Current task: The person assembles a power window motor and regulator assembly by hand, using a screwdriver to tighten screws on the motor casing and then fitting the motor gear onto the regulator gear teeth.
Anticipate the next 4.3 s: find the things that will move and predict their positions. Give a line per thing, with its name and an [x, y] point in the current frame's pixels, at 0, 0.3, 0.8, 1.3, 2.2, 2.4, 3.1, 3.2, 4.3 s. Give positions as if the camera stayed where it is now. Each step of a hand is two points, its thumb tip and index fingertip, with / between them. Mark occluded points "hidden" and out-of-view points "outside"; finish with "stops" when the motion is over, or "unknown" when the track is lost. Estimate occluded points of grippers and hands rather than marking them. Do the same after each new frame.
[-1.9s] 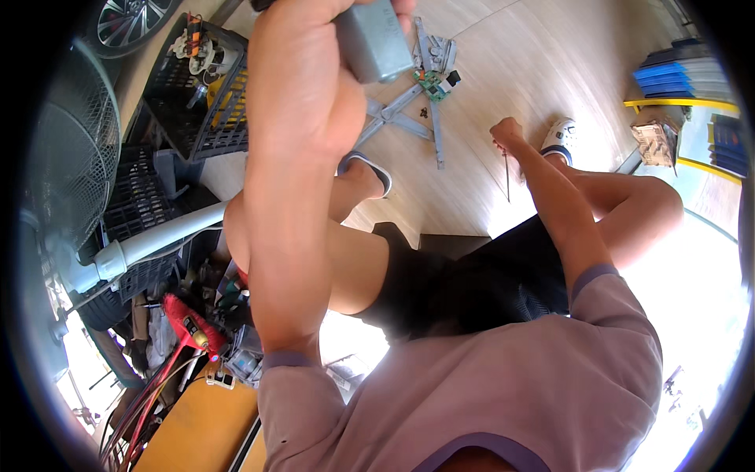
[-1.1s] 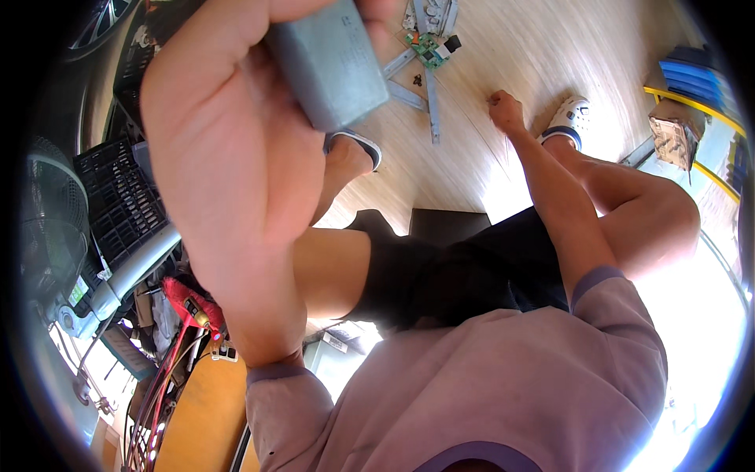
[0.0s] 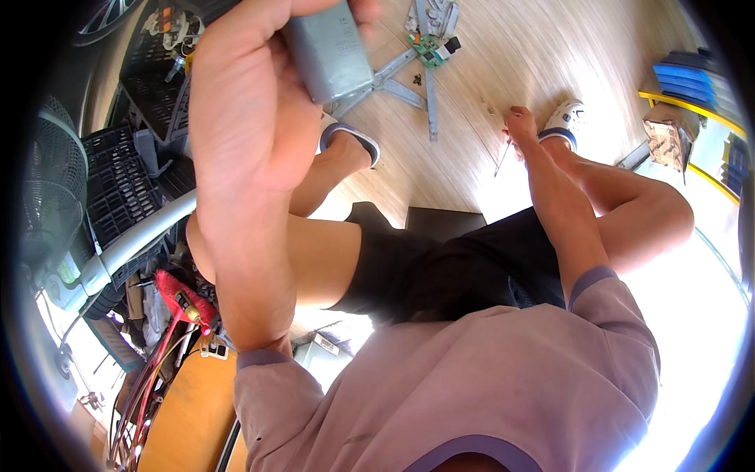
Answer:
power window motor with grey casing and black gear housing: [319, 29] [280, 23] [254, 2] outside outside outside outside outside outside
right hand: [509, 114]/[510, 104] [513, 119]/[517, 113] [520, 123]/[525, 122] [500, 107]/[514, 104] [532, 25]/[543, 27] [602, 18]/[605, 4] [619, 275]/[624, 263] [621, 275]/[626, 263] [465, 231]/[463, 209]

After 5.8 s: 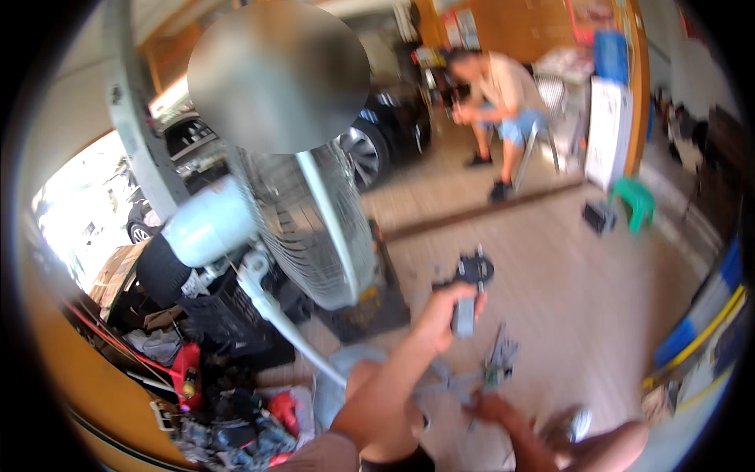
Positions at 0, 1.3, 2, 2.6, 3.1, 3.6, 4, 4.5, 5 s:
power window motor with grey casing and black gear housing: [466, 293] [432, 285] [440, 269] [492, 302] [502, 308] [488, 314] stops
metal scissor-arm window regulator with toothed gear: [454, 383] [446, 370] [543, 269] [612, 300] [589, 321] [582, 325] [585, 325] [585, 329] [574, 335]
left hand: [471, 288]/[479, 291] [421, 276]/[435, 278] [444, 253]/[457, 253] [501, 297]/[505, 295] [501, 291]/[518, 289] [487, 289]/[508, 295] [492, 290]/[509, 299] [512, 310]/[514, 310] [511, 320]/[511, 316]
right hand: [461, 410]/[470, 399] [437, 370]/[443, 361] [537, 275]/[547, 257] [614, 317]/[623, 296] [598, 334]/[607, 313] [596, 335]/[603, 315] [600, 335]/[605, 315] [602, 339]/[604, 316] [588, 350]/[584, 312]

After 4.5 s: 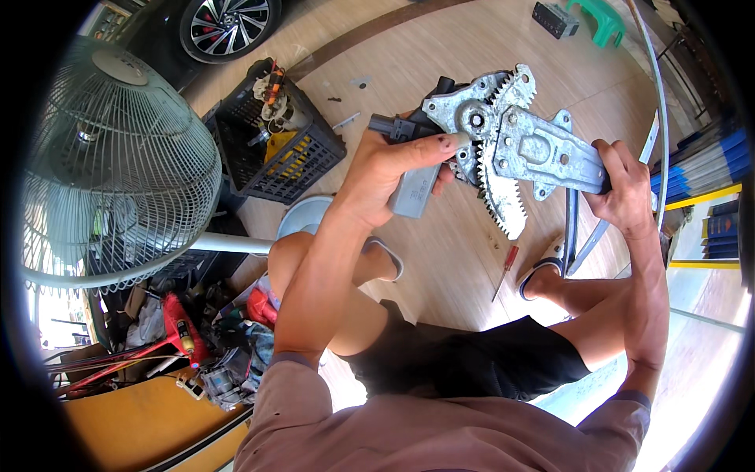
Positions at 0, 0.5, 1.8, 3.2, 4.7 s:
power window motor with grey casing and black gear housing: [420, 147] [419, 148] [410, 154] [406, 164] [357, 200]
metal scissor-arm window regulator with toothed gear: [571, 162] [554, 166] [526, 183] [517, 182] [432, 198]
left hand: [451, 139]/[456, 136] [453, 154]/[455, 144] [447, 159]/[444, 151] [441, 166]/[438, 159] [378, 189]/[372, 178]
right hand: [592, 175]/[594, 145] [573, 184]/[564, 134] [544, 209]/[545, 157] [539, 204]/[534, 154] [509, 218]/[510, 217]

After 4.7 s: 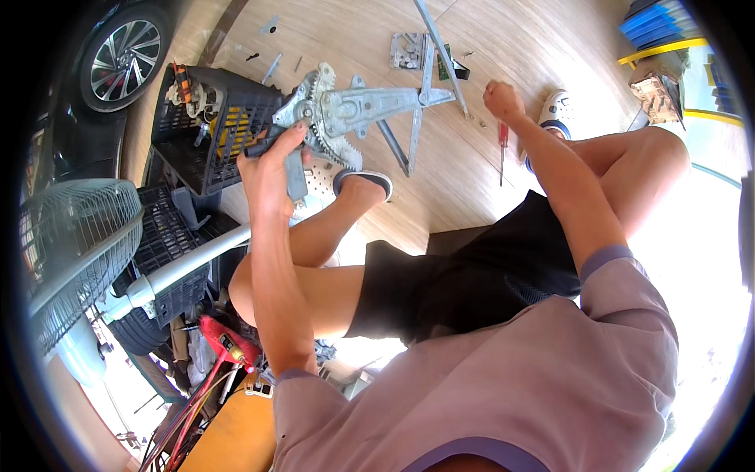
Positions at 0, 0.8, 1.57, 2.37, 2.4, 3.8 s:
power window motor with grey casing and black gear housing: [285, 151] [288, 127] [297, 104] [311, 97] [311, 97] [326, 93]
metal scissor-arm window regulator with toothed gear: [368, 106] [367, 90] [377, 112] stops
small metal screw: hidden hidden [319, 90] [328, 77] [328, 76] [340, 73]
left hand: [301, 127]/[292, 119] [312, 107]/[309, 107] [329, 94]/[328, 96] [346, 90]/[343, 95] [346, 90]/[343, 95] [356, 91]/[351, 98]
right hand: [485, 91]/[487, 90] [474, 118]/[473, 114] [332, 86]/[322, 76] [341, 78]/[336, 69] [341, 78]/[336, 69] [352, 74]/[351, 64]

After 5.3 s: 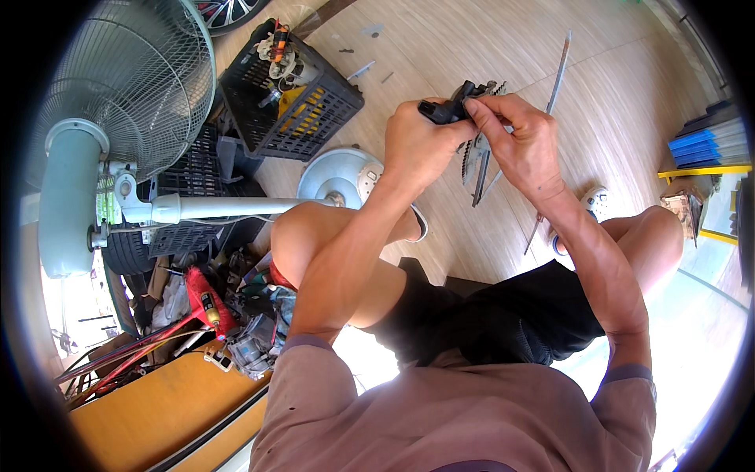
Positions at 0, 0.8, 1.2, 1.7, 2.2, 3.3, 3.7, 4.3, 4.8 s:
power window motor with grey casing and black gear housing: [448, 111] [451, 111] [449, 110] [452, 110] [457, 110] [465, 113] stops
right hand: [477, 105]/[478, 103] [476, 106]/[479, 104] [475, 104]/[479, 101] [476, 103]/[483, 99] [480, 102]/[489, 99] stops

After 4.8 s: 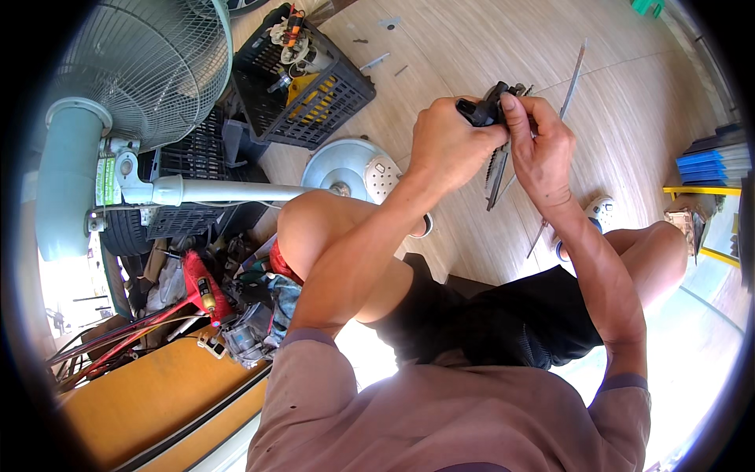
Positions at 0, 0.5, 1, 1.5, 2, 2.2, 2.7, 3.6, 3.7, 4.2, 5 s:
power window motor with grey casing and black gear housing: [484, 111] [487, 110] [489, 111] [492, 111] [483, 109] [478, 110] [472, 111] [466, 113] [465, 112] [453, 110] [450, 113]
small metal screw: hidden hidden hidden hidden [504, 102] [500, 102] [496, 104] [493, 107] [493, 106] [485, 100] [475, 104]
left hand: [498, 130]/[488, 136] [503, 128]/[486, 133] [502, 130]/[491, 138] [508, 129]/[495, 137] [504, 128]/[491, 132] [503, 129]/[489, 131] [503, 128]/[488, 134] [496, 130]/[487, 130] [495, 129]/[485, 130] [485, 127]/[478, 123] [481, 129]/[476, 124]
right hand: [505, 98]/[514, 104] [508, 95]/[517, 101] [511, 91]/[518, 103] [515, 96]/[519, 102] [512, 108]/[509, 99] [510, 113]/[505, 99] [509, 116]/[504, 99] [503, 121]/[502, 104] [504, 118]/[505, 102] [502, 111]/[495, 102] [488, 115]/[486, 106]

